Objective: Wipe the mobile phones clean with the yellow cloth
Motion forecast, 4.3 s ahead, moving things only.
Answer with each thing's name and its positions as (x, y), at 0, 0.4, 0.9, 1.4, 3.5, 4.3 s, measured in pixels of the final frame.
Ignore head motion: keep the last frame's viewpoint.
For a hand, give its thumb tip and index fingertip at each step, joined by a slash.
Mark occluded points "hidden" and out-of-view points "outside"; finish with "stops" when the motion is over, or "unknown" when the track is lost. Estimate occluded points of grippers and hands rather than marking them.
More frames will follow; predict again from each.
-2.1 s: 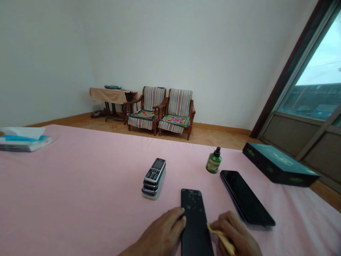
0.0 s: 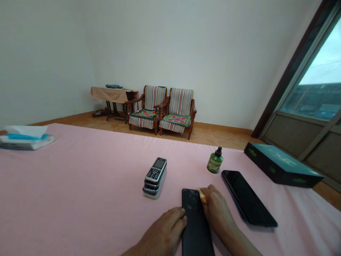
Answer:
yellow cloth: (202, 196) (205, 215) (207, 226) (210, 239) (194, 232) (209, 183)
dark blue smartphone: (196, 221) (195, 223) (195, 223) (195, 221) (184, 208) (190, 212)
left hand: (186, 237)/(191, 221) (189, 253)/(191, 222) (187, 253)/(191, 221) outside/(191, 222) (178, 240)/(184, 238) (172, 237)/(186, 223)
right hand: (208, 198)/(199, 198) (215, 222)/(200, 209) unknown

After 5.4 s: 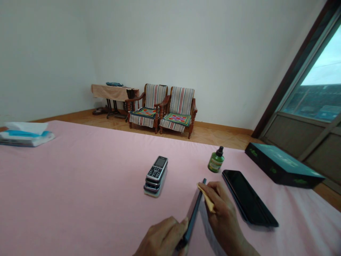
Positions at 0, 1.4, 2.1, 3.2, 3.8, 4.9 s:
yellow cloth: (207, 199) (202, 234) (209, 184) (203, 190) (202, 191) (207, 207)
dark blue smartphone: (194, 213) (195, 209) (194, 211) (185, 214) (186, 217) (186, 209)
left hand: (179, 237)/(191, 223) (180, 237)/(190, 228) (174, 240)/(191, 224) (184, 226)/(182, 200) (188, 221)/(181, 225) (186, 222)/(186, 222)
right hand: (211, 203)/(197, 186) (198, 226)/(189, 211) (205, 183)/(199, 176) (201, 190)/(197, 193) (196, 189)/(194, 196) (196, 192)/(197, 205)

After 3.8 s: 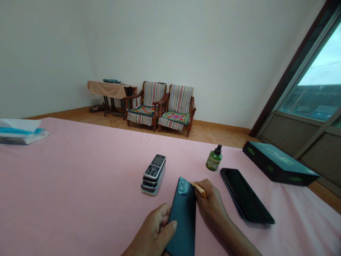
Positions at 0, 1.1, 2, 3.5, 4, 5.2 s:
yellow cloth: (199, 189) (205, 206) hidden (182, 224) (212, 207) (223, 220)
dark blue smartphone: (183, 215) (183, 208) (187, 202) (189, 209) (183, 209) (179, 206)
left hand: (185, 220)/(178, 224) (183, 222)/(183, 221) (184, 227)/(184, 215) (170, 213)/(177, 211) (171, 209)/(176, 209) (164, 198)/(165, 197)
right hand: (194, 187)/(192, 195) (193, 190)/(194, 203) unknown

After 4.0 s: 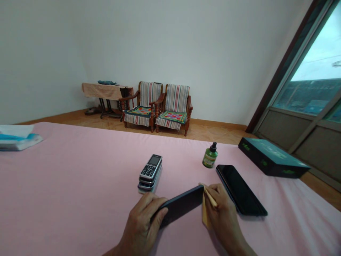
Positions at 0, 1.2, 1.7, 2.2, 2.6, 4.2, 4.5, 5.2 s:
yellow cloth: (208, 203) (217, 216) (243, 202) (221, 205) (209, 206) hidden (188, 190) hidden
dark blue smartphone: (178, 207) (175, 204) (203, 190) (177, 212) (181, 218) (185, 219) (186, 223) (186, 219)
left hand: (166, 208)/(172, 207) (159, 197)/(161, 196) (168, 204)/(166, 194) (177, 212)/(180, 197) (177, 240)/(181, 206) outside/(182, 222) outside/(182, 220) outside/(183, 211)
right hand: (205, 195)/(198, 194) (203, 196)/(203, 208) (229, 193)/(220, 184) unknown

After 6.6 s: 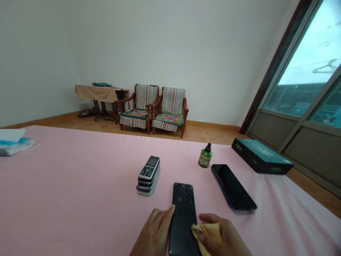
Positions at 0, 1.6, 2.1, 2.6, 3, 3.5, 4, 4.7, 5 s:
yellow cloth: (207, 235) hidden hidden (271, 219) (269, 221) (270, 221) (261, 211) (186, 222) (191, 219)
dark blue smartphone: (183, 217) hidden hidden (237, 182) (235, 183) stops
left hand: (182, 254)/(179, 206) (193, 215)/(195, 225) (194, 223)/(193, 228) (195, 226)/(193, 229) (194, 225)/(192, 229) (195, 225)/(193, 229) (196, 228)/(193, 230) (181, 208)/(178, 215) (171, 200)/(171, 194)

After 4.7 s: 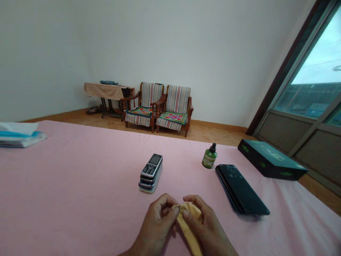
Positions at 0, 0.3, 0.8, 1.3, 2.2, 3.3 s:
yellow cloth: (188, 223) (193, 220) (195, 220) (209, 206) (208, 204) (193, 212)
black and silver keypad phone: (151, 166) (151, 166) (151, 166) (174, 198) (186, 214) (185, 213)
left hand: (183, 208)/(180, 214) (173, 200)/(173, 193) (152, 172)/(147, 159) (177, 208)/(175, 193) (188, 252)/(188, 219) (181, 243)/(188, 211)
right hand: (182, 210)/(182, 206) (187, 207)/(188, 216) (191, 203)/(192, 215) (205, 192)/(205, 194) (201, 192)/(202, 197) (192, 215)/(185, 220)

